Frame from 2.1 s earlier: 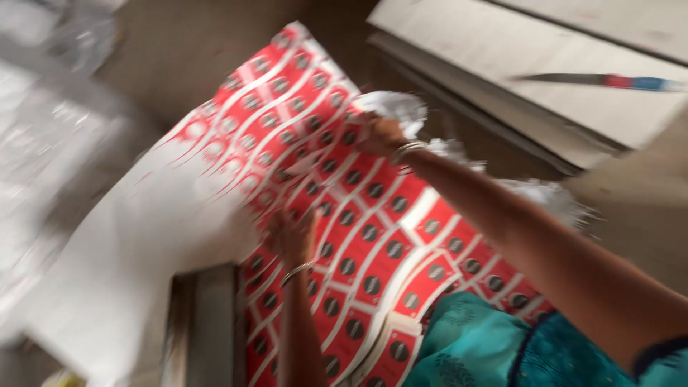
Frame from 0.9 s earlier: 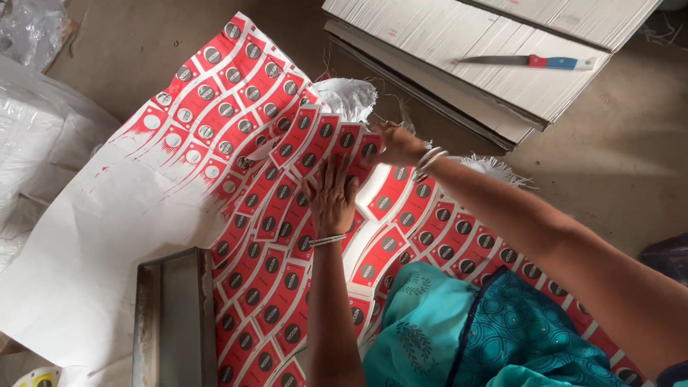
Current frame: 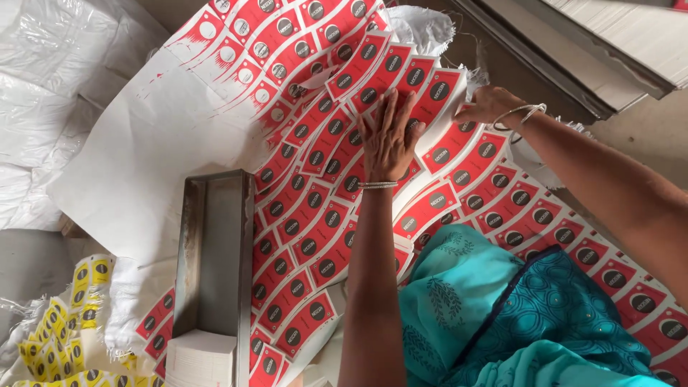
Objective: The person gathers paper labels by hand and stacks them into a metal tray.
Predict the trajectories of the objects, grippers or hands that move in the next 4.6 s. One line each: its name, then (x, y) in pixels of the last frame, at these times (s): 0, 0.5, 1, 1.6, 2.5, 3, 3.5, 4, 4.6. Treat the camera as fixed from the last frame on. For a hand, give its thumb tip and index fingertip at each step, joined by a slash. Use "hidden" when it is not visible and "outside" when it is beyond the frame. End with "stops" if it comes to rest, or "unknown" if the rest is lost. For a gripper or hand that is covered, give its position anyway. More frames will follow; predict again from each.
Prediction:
stack of red paper labels: hidden hidden hidden hidden (355, 198) (333, 207) (379, 227) (395, 241) (390, 222)
small stack of red paper labels: hidden hidden hidden (422, 212) (422, 212) (426, 201) (432, 202) (452, 231) (435, 244)
left hand: (423, 124)/(411, 93) (439, 132)/(430, 90) (425, 141)/(433, 102) (420, 138)/(432, 101) (366, 212)/(365, 204) (335, 204)/(337, 210) (382, 230)/(380, 222) (396, 242)/(386, 234) (401, 229)/(387, 221)
right hand: (456, 123)/(472, 113) (460, 127)/(462, 114) (445, 153)/(458, 136) (454, 130)/(459, 120) (438, 187)/(439, 172) (438, 179)/(449, 174) (433, 179)/(446, 162) (465, 208)/(475, 203) (431, 236)/(432, 235)

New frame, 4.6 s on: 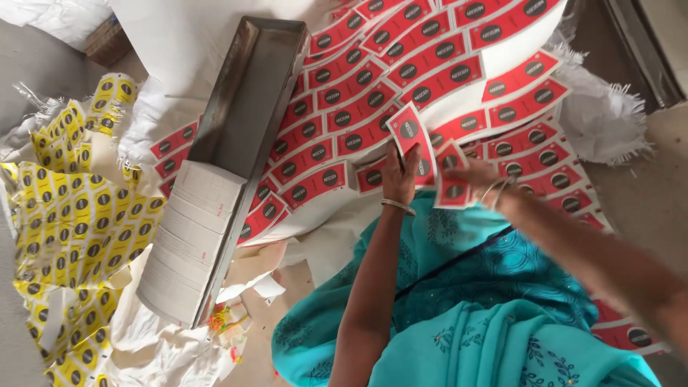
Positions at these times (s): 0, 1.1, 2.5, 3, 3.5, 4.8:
stack of red paper labels: (412, 145) (337, 108) (319, 108) (321, 120) (247, 107) (204, 161)
left hand: (420, 155)/(409, 143) (292, 128)/(292, 111) (336, 132)/(289, 94) (330, 142)/(301, 104) (202, 150)/(141, 128) (237, 167)/(215, 150)
right hand: (446, 173)/(447, 174) (373, 124)/(354, 80) (365, 119)/(347, 90) (346, 119)/(323, 99) (299, 115)/(295, 76) (265, 172)/(236, 132)

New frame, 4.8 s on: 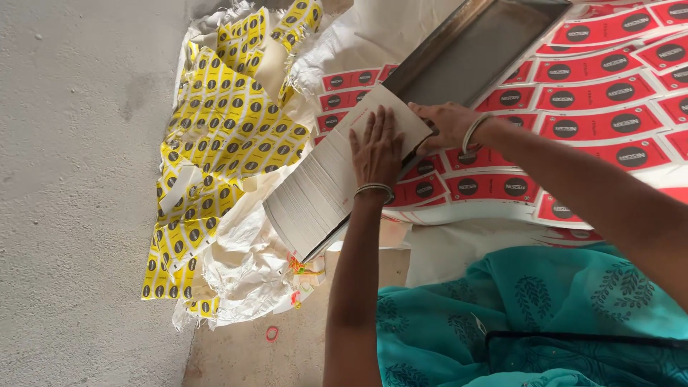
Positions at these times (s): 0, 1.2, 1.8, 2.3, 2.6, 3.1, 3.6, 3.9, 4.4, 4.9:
stack of red paper labels: (400, 116) (405, 107) (422, 113) stops
stack of red paper labels: (570, 211) (570, 211) (570, 211) (570, 211) (622, 209) (621, 219) outside outside (639, 94) (630, 82)
left hand: (401, 135)/(388, 109) (425, 142)/(415, 112) (428, 141)/(421, 111) (570, 201)/(592, 166) (529, 226)/(571, 169) (514, 211)/(566, 169) (511, 241)/(537, 178) (597, 248)/(577, 200) (468, 129)/(474, 112) (556, 136)/(538, 73)
right hand: (421, 151)/(413, 101) (437, 126)/(417, 90) (444, 108)/(424, 87) (646, 214)/(637, 208) (602, 200)/(619, 198) (597, 201)/(608, 189) (623, 303)/(637, 266) (619, 248)/(646, 180) (582, 140)/(590, 86) (583, 121)/(578, 53)

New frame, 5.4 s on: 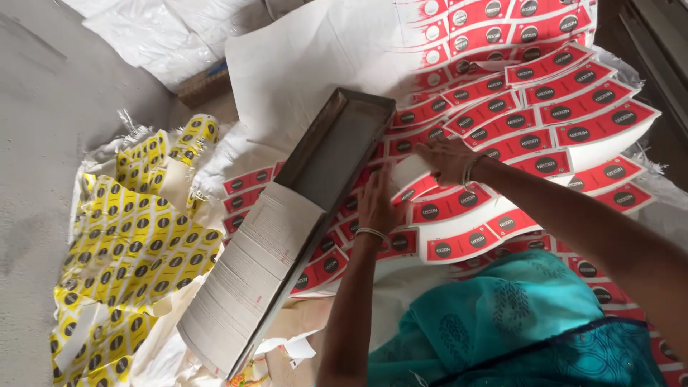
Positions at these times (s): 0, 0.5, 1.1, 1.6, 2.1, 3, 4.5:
stack of red paper labels: (413, 177) (397, 183) (404, 175) (403, 190) (372, 154) (326, 179) (319, 172)
left hand: (413, 199)/(387, 153) (403, 200)/(372, 165) (400, 199)/(383, 163) (399, 216)/(374, 182) (341, 185)/(305, 160) (311, 214)/(292, 195) (279, 202)/(278, 196)
right hand: (438, 183)/(416, 152) (431, 193)/(419, 159) (427, 190)/(414, 159) (425, 196)/(412, 169) (399, 182)/(398, 148) (340, 219)/(326, 175) (335, 207)/(328, 158)

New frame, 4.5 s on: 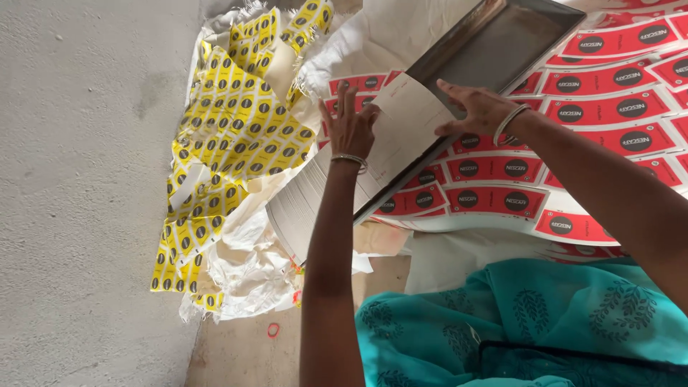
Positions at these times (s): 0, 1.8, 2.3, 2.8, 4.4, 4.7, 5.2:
stack of red paper labels: (421, 99) hidden hidden hidden hidden hidden (387, 105)
left hand: (374, 118)/(376, 112) (511, 255)/(519, 238) (506, 358)/(527, 341) outside outside outside (391, 371)/(382, 336)

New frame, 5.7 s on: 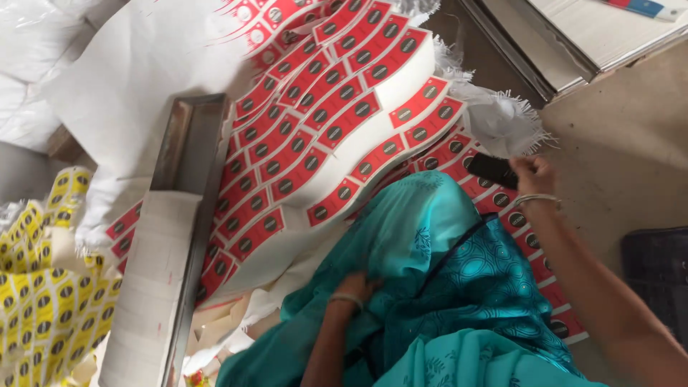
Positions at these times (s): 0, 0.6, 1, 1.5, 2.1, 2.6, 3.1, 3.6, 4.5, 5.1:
black mobile phone: (493, 170) (472, 161) (471, 173) (469, 193) stops
stack of red paper labels: (394, 58) (394, 58) (394, 58) (394, 58) (373, 57) (379, 56) (388, 65) (392, 84) (285, 170) (358, 144)
left hand: (381, 276)/(366, 262) (387, 290)/(381, 283) (344, 221)/(347, 212) (356, 129)/(347, 98) (389, 70)/(397, 43) (413, 61)/(414, 34) (392, 51)/(398, 26) (388, 130)/(374, 74) (207, 153)/(202, 136) (311, 99)/(297, 82)
right hand: (509, 159)/(512, 160) (473, 183)/(494, 154) (448, 132)/(450, 116) (425, 71)/(437, 70) (400, 77)/(426, 75) (413, 87)/(422, 62) (414, 76)/(427, 50) (425, 87)/(434, 73) (307, 155)/(314, 145) (330, 118)/(327, 109)

